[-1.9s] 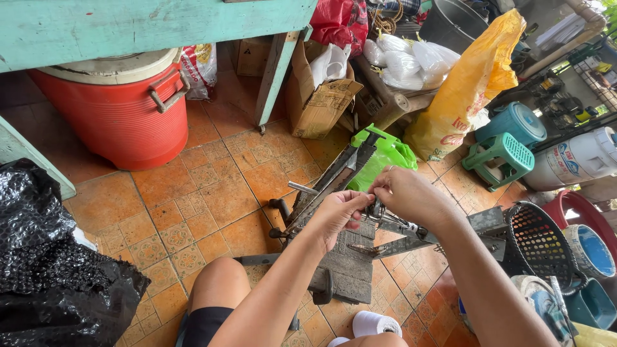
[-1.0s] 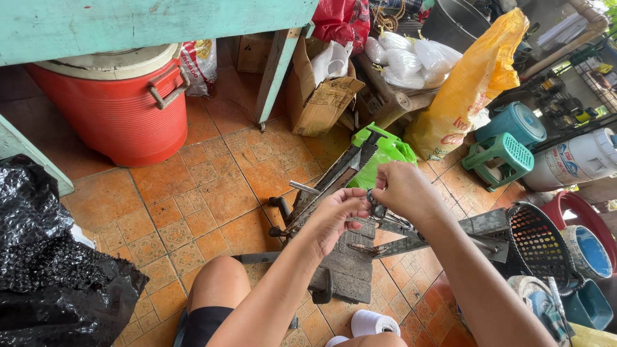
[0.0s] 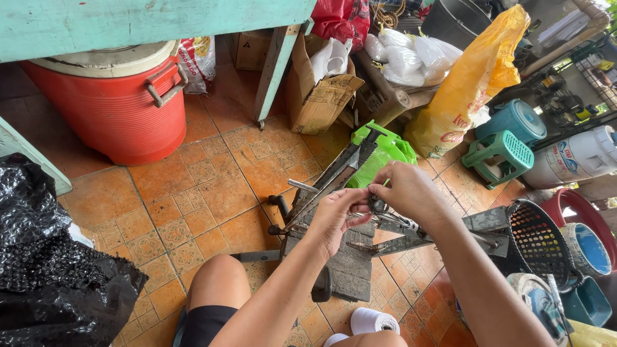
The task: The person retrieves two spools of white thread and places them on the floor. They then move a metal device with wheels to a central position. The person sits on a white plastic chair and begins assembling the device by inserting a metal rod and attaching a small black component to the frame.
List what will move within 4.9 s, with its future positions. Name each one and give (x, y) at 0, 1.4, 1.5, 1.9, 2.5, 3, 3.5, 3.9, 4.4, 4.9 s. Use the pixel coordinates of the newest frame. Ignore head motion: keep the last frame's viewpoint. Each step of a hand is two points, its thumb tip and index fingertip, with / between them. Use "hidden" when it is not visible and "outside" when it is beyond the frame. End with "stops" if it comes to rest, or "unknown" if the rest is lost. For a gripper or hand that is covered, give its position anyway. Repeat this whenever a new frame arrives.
left hand: (367, 193)/(368, 194) (374, 206)/(374, 196) (376, 202)/(375, 199) (370, 202)/(365, 206) (369, 201)/(366, 199) (377, 213)/(370, 172) (367, 204)/(366, 188) (366, 199)/(367, 183) (362, 193)/(366, 182) (373, 191)/(374, 191)
right hand: (377, 191)/(377, 193) (384, 174)/(385, 174) (383, 176)/(384, 175) (380, 176)/(381, 177) (380, 173)/(381, 175) (384, 169)/(386, 169) (376, 206)/(381, 182) (374, 210)/(384, 176) (377, 209)/(392, 187) (373, 211)/(384, 165)

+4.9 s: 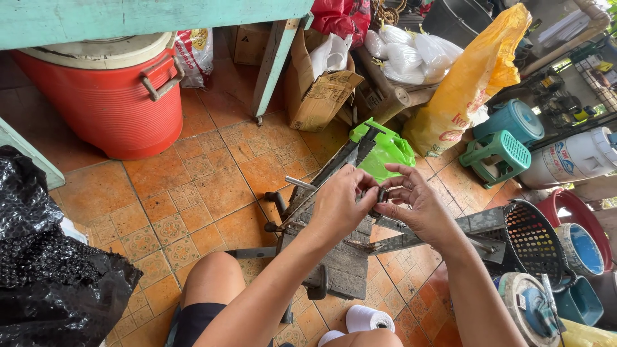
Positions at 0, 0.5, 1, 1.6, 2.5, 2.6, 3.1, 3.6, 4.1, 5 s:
wheeled metal winding device: (347, 226) (349, 226) (354, 225) (380, 232) (419, 251) (422, 252) (425, 250) (421, 249) stops
thin gray tying strip: (367, 194) (378, 180) (371, 178) (364, 222) (387, 203) (380, 199) (411, 207) (358, 192) (375, 179) (371, 246)
left hand: (374, 190)/(375, 189) (372, 179)/(372, 174) (368, 177)/(370, 162) (303, 314)/(318, 272) (382, 218)/(375, 186) (383, 206)/(380, 192) (410, 221)/(418, 217) (350, 185)/(340, 183) (403, 146)/(395, 150) (369, 286)/(359, 257)
right hand: (373, 210)/(386, 164) (378, 202)/(386, 172) (378, 203)/(384, 171) (374, 200)/(399, 160) (383, 207)/(402, 181) (385, 208)/(403, 183) (412, 203)/(407, 182) (389, 207)/(401, 181) (384, 211)/(406, 190) (387, 196)/(420, 166)

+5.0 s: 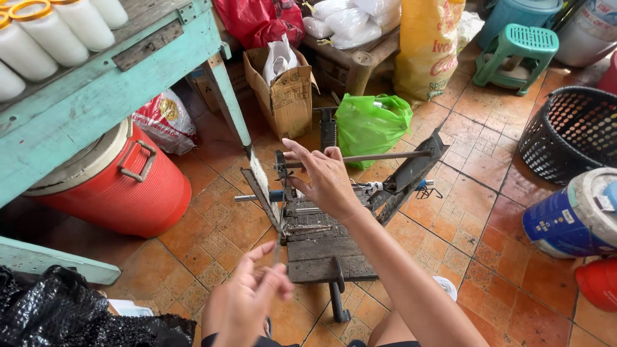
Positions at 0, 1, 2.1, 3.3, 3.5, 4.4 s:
wheeled metal winding device: (333, 212) (286, 226) (287, 224) (283, 230) (282, 230) (277, 230)
thin gray tying strip: (280, 231) (252, 170) (253, 195) (280, 213) (276, 214) (267, 274)
left hand: (282, 270)/(271, 247) (245, 162)/(244, 140) (217, 180)/(243, 167) (282, 225)/(284, 222) (275, 225)/(275, 218) (265, 263)/(260, 267)
right hand: (286, 178)/(288, 139) (276, 216)/(274, 186) (280, 220)/(276, 189) (279, 215)/(277, 184) (282, 216)/(276, 183) (270, 214)/(274, 182)

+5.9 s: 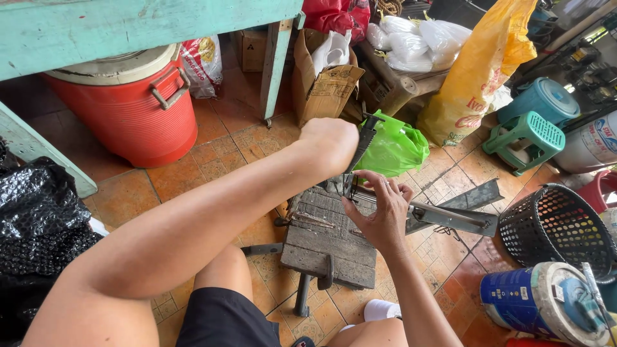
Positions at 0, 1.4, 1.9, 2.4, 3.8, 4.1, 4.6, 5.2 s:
wheeled metal winding device: (343, 218) (347, 210) (330, 217) (348, 224) (330, 222) (321, 225) (313, 222) (327, 223)
thin gray tying strip: (348, 181) (335, 207) (312, 182) (346, 177) (325, 190) (322, 180) (330, 218) (317, 197)
left hand: (342, 147)/(337, 152) (319, 259)/(318, 233) (270, 162)/(285, 149) (339, 143)/(355, 126) (287, 172)/(293, 168) (295, 164)/(302, 172) (322, 227)/(323, 234) (290, 190)/(300, 195)
right hand: (339, 200)/(356, 170) (369, 186)/(366, 157) (336, 198)/(352, 168) (338, 200)/(355, 185) (335, 201)/(351, 169) (331, 198)/(349, 167) (346, 199)/(340, 161) (339, 197)/(346, 169)

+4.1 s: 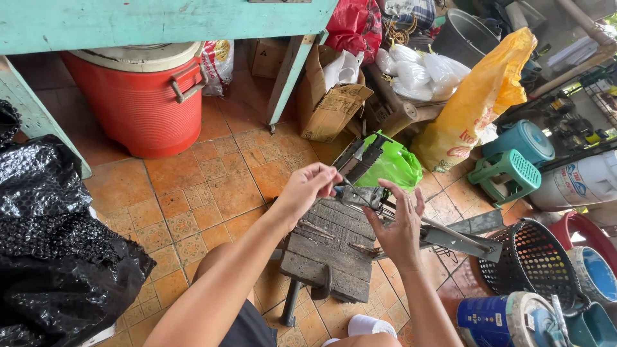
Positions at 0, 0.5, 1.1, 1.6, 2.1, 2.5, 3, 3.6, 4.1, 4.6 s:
wheeled metal winding device: (349, 231) (342, 228) (355, 231) (370, 234) (364, 234) (359, 232) (352, 227) (353, 224) (354, 222) (345, 224)
thin gray tying strip: (355, 190) (366, 225) (351, 205) (379, 188) (396, 191) (400, 194) (387, 178) (392, 184) (406, 188) (375, 178)
left hand: (331, 172)/(337, 180) (359, 233)/(356, 240) (326, 195)/(334, 201) (389, 187)/(384, 173) (388, 179)/(385, 163) (383, 182)/(394, 175) (353, 178)/(364, 178) (371, 176)/(382, 171) stops
right hand: (360, 208)/(382, 181) (374, 209)/(377, 174) (368, 207)/(380, 182) (379, 217)/(395, 191) (399, 206)/(394, 214) (404, 216)/(402, 222) (404, 192)/(406, 181) (404, 186)/(404, 167) (418, 189)/(419, 195) (384, 177)/(378, 170)

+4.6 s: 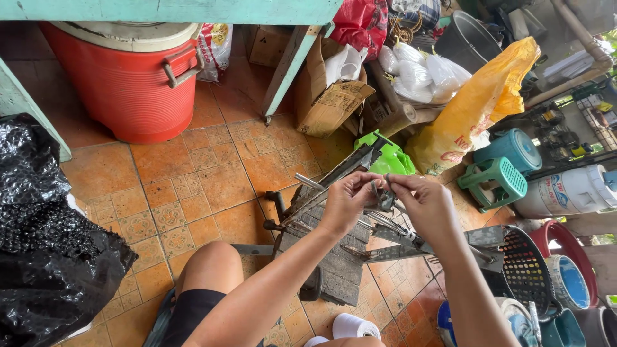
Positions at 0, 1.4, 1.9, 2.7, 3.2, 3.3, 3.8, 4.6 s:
wheeled metal winding device: (347, 234) (345, 234) (345, 231) (369, 231) (371, 232) (370, 231) (362, 228) (358, 224)
left hand: (382, 183)/(387, 178) (377, 182)/(365, 180) (370, 203)/(359, 191) (380, 207)/(390, 201) (384, 202)/(380, 193) (383, 202)/(381, 193) (378, 204)/(379, 193) (376, 191)/(377, 187)
right hand: (392, 187)/(386, 179) (390, 185)/(388, 181) (374, 211)/(383, 179) (391, 202)/(392, 190) (394, 204)/(400, 193) (393, 203)/(399, 195) (397, 204)/(406, 208) (387, 197)/(398, 169)

